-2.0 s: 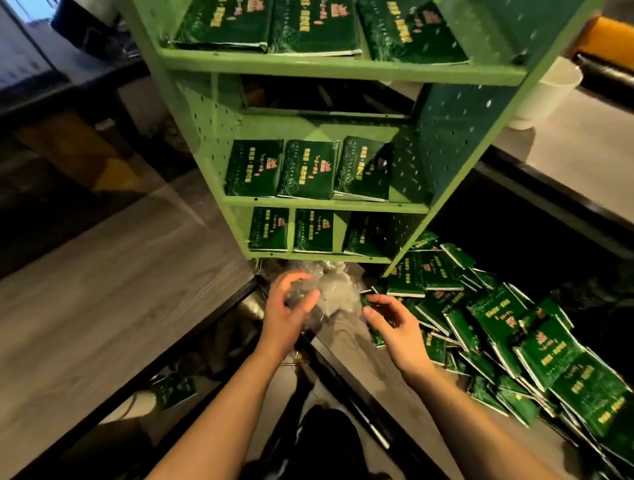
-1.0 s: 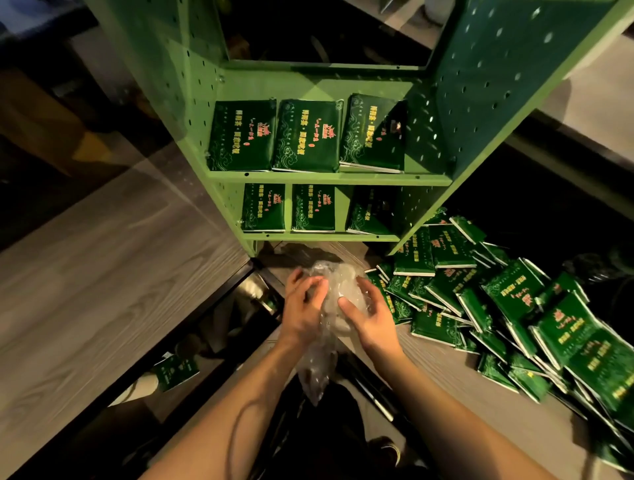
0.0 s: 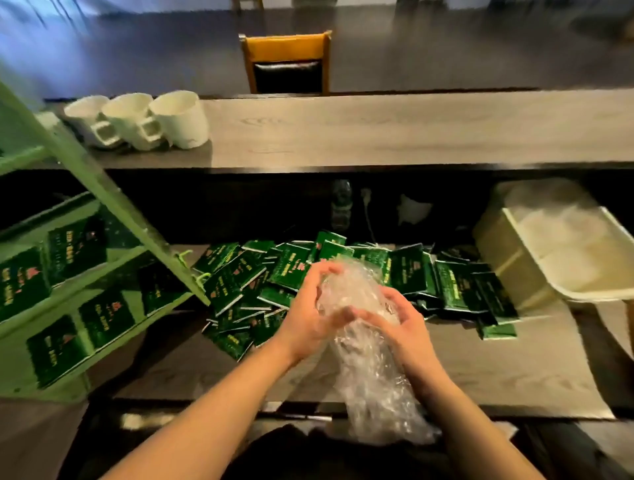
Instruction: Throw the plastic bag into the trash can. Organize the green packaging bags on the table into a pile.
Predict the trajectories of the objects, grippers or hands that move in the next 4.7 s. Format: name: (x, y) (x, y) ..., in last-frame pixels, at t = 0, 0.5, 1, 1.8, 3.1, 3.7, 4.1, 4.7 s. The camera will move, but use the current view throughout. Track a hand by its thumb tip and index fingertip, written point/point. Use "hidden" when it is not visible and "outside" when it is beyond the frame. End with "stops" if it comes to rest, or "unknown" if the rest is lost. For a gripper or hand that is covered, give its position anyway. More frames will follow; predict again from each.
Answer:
clear plastic bag: (365, 341) (472, 357) (544, 442) (504, 479) (540, 474) hidden hidden hidden
left hand: (368, 312)/(349, 275) (473, 359)/(457, 306) (562, 472)/(540, 400) (516, 476)/(484, 457) (540, 464)/(528, 455) (556, 406)/(548, 390) (432, 323)/(432, 309) (305, 265)/(294, 259)
right hand: (357, 316)/(364, 296) (524, 390)/(498, 332) (555, 444)/(566, 432) outside outside (566, 426)/(579, 413) (471, 341)/(475, 323) (344, 273)/(359, 264)

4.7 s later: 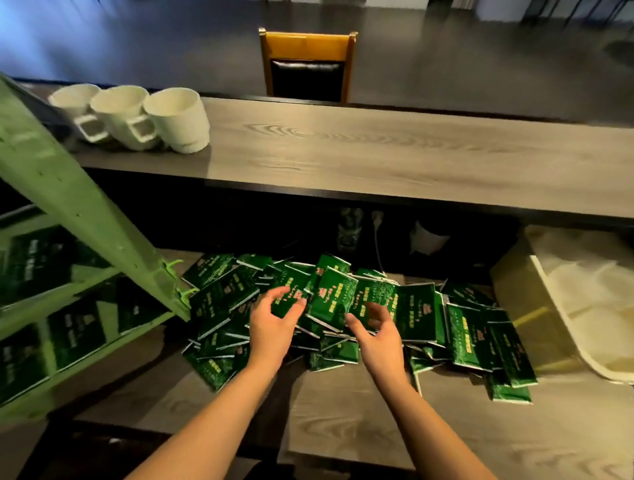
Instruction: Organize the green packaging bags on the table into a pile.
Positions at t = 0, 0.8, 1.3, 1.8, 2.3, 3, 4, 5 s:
stack of green packets: (289, 289) (272, 298) (268, 318) (274, 320) (310, 358) (341, 369) (344, 394) (351, 394)
green packet: (333, 297) (313, 303) (288, 319) (292, 323) (321, 367) (346, 361) hidden hidden
green packet: hidden hidden (325, 302) (325, 313) (374, 377) (359, 383) hidden hidden
left hand: (301, 299)/(291, 289) (286, 313)/(279, 307) (276, 332)/(267, 332) (279, 336)/(266, 326) (304, 369)/(299, 351) (314, 361)/(300, 342) (332, 409)/(330, 373) (313, 382)/(321, 380)
right hand: (344, 314)/(362, 302) (303, 319)/(332, 313) (328, 303)/(334, 306) (313, 319)/(333, 279) (385, 358)/(380, 355) (374, 372)/(376, 370) (352, 408)/(356, 379) (361, 396)/(364, 389)

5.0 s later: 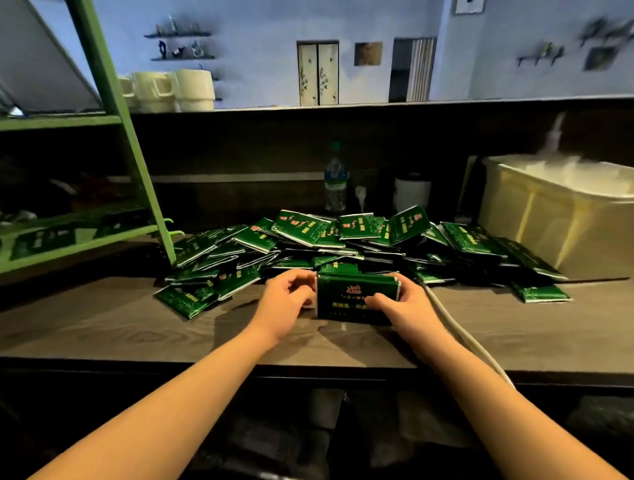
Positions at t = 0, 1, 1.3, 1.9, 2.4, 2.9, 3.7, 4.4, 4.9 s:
stack of green packets: (357, 298) (354, 291) (353, 302) (337, 296) (338, 299) (344, 300) (343, 300) (353, 305) (349, 305)
green packet: (300, 228) (301, 227) (298, 245) (331, 274) hidden hidden hidden hidden hidden
green packet: (258, 238) (258, 238) (258, 238) (258, 238) (258, 238) (258, 238) (271, 235) (308, 259) (316, 271)
left hand: (310, 290)/(319, 281) (301, 228)/(279, 231) (293, 243)/(287, 228) (333, 314)/(327, 286) (317, 311)/(318, 272) (281, 258)/(289, 253) (287, 234)/(265, 241) (303, 285)/(296, 272) (287, 275)/(302, 272)
right hand: (369, 298)/(371, 286) (365, 291)/(368, 282) (366, 296)/(366, 290) (348, 303)/(349, 278) (351, 307)/(355, 273) (355, 303)/(357, 280) (352, 304)/(355, 283) (367, 300)/(360, 275) (363, 302)/(362, 277)

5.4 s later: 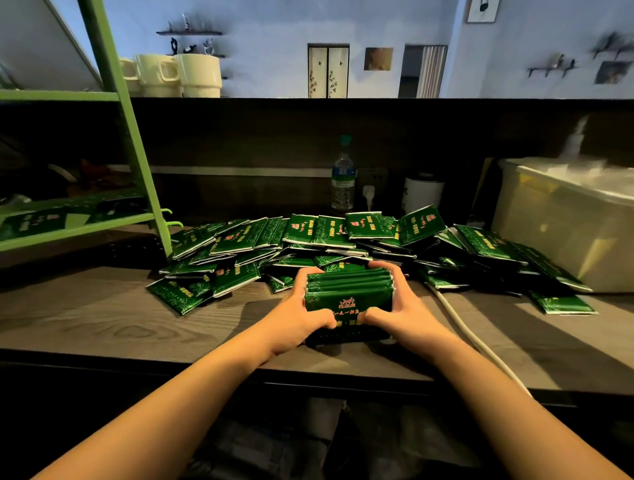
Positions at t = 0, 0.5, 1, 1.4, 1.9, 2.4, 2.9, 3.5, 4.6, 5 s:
stack of green packets: (349, 306) (346, 303) (295, 295) (294, 298) (292, 295) (283, 297) (311, 306) (318, 301) (316, 306) (311, 300)
green packet: (366, 226) (366, 226) (366, 226) (360, 225) (375, 232) (331, 284) hidden hidden hidden hidden
green packet: hidden hidden (238, 236) (238, 236) (238, 236) (238, 236) (238, 236) (238, 236) (284, 263) (307, 267)
left hand: (338, 323)/(332, 279) (327, 314)/(324, 278) (293, 291)/(251, 260) (286, 292)/(247, 263) (289, 288)/(248, 259) (288, 284)/(252, 260) (299, 321)/(275, 267) (246, 243)/(239, 235) (262, 273)/(268, 261) (302, 320)/(289, 275)
right hand: (361, 316)/(366, 267) (354, 315)/(360, 280) (361, 227)/(368, 229) (340, 240)/(363, 223) (407, 224)/(391, 235) (354, 266)/(344, 271) (318, 316)/(327, 263) (322, 306)/(330, 272) (323, 313)/(330, 277) (318, 319)/(334, 257)

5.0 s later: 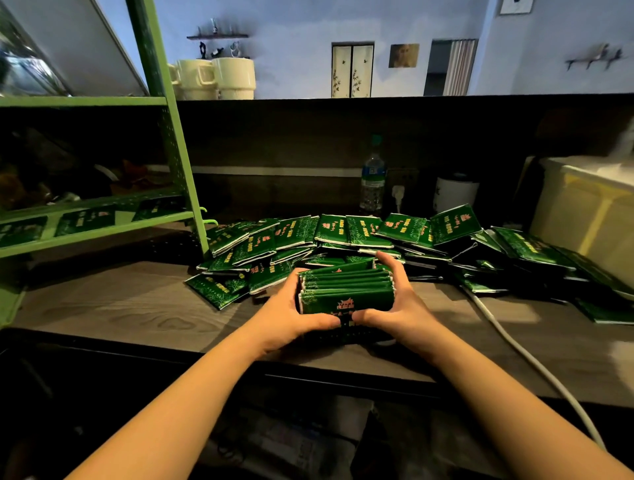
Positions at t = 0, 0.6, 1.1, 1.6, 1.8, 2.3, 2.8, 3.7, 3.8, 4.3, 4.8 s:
stack of green packets: (346, 300) (349, 303) (350, 301) (350, 302) (351, 306) (351, 311) (346, 309) (339, 296) (340, 296) (326, 285) (294, 268)
green packet: (270, 274) (271, 275) (272, 275) (273, 282) (268, 290) (301, 277) hidden hidden hidden hidden hidden
left hand: (338, 319)/(323, 274) (302, 279)/(299, 263) (263, 270)/(240, 277) (264, 293)/(247, 280) (262, 303)/(246, 288) (290, 271)/(306, 272) (328, 335)/(324, 284) (351, 285)/(330, 263) (353, 274)/(325, 260) (329, 277)/(316, 253) (271, 219)/(289, 241)
right hand: (353, 319)/(368, 258) (359, 310)/(368, 272) (359, 309)/(368, 268) (362, 312)/(367, 273) (362, 317)/(364, 275) (365, 317)/(362, 279) (360, 319)/(363, 271) (334, 330)/(345, 280) (335, 327)/(346, 282) (317, 313)/(330, 270) (279, 278)/(300, 248)

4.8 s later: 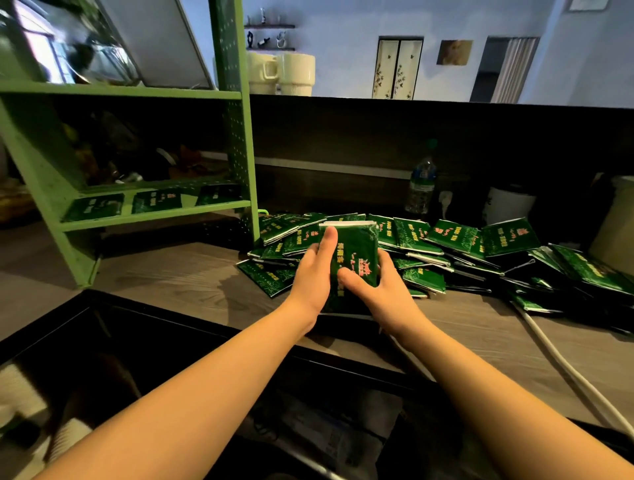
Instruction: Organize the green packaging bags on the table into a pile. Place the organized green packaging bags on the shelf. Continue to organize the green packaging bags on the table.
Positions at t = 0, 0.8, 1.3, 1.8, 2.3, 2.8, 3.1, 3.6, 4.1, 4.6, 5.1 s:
stack of green packets: (350, 267) (190, 185) (98, 158) (84, 180) (82, 182) (81, 188) stops
green packet: hidden hidden hidden hidden hidden hidden hidden (287, 221) (281, 232) (288, 250) (310, 293)
green packet: hidden hidden hidden hidden hidden hidden hidden (336, 226) (341, 230) (350, 236) (368, 285)
left hand: (334, 218)/(341, 240) (178, 185)/(179, 180) (37, 174)/(33, 191) (66, 184)/(39, 180) (61, 181)/(38, 180) (79, 204)/(44, 197) (181, 225)/(164, 216) (268, 224)/(264, 235) (278, 243)/(269, 245) (274, 267)/(276, 266) (293, 274)/(295, 275)
right hand: (334, 275)/(352, 247) (185, 193)/(206, 192) (81, 152)/(131, 168) (81, 159)/(117, 176) (81, 155)/(112, 163) (128, 170)/(139, 157) (214, 210)/(215, 197) (326, 227)/(336, 224) (327, 240)/(357, 220) (356, 237)/(353, 232) (384, 277)/(378, 277)

